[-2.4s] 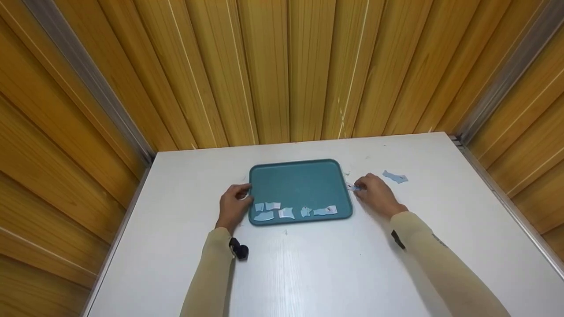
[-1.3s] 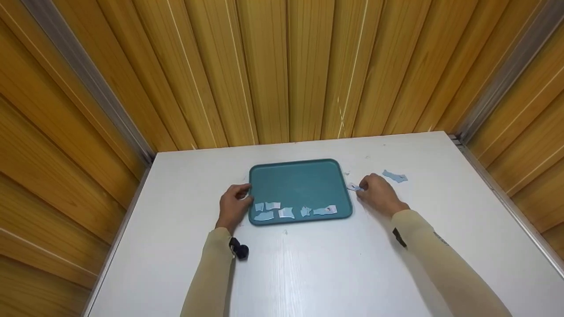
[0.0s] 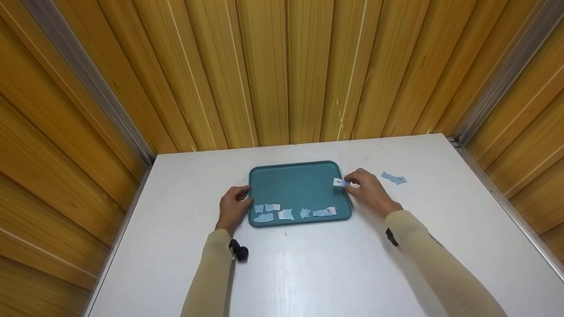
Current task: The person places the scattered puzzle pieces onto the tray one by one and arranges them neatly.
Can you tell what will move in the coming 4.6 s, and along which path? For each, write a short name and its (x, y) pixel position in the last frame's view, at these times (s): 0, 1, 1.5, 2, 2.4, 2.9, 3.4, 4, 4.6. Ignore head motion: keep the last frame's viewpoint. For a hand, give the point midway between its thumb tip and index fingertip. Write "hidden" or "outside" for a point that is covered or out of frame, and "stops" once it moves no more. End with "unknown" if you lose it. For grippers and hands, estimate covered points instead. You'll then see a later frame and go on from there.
small blue and white puzzle piece: (341, 183) (312, 191) (303, 198) (297, 201) stops
right hand: (350, 187) (320, 196) (311, 201) (305, 204) (301, 205) (301, 206) (308, 204) (326, 197) (345, 192)

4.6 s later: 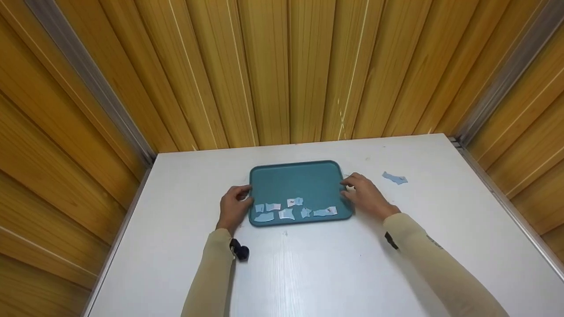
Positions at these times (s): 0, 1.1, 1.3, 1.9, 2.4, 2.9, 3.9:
right hand: (346, 192) (386, 184) (393, 184) (402, 184) stops

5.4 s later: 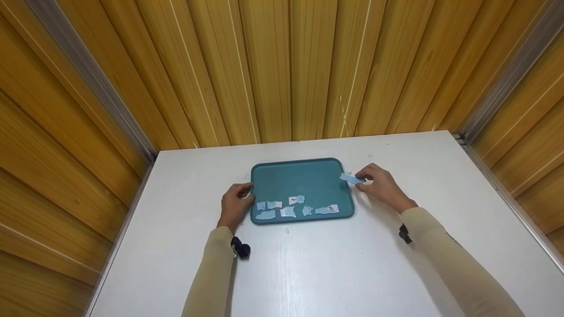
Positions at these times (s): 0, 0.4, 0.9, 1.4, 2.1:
long light blue puzzle piece: (352, 179) (338, 185) (328, 192) (324, 196) (322, 199)
right hand: (361, 185) (348, 190) (337, 197) (334, 200) (331, 201)

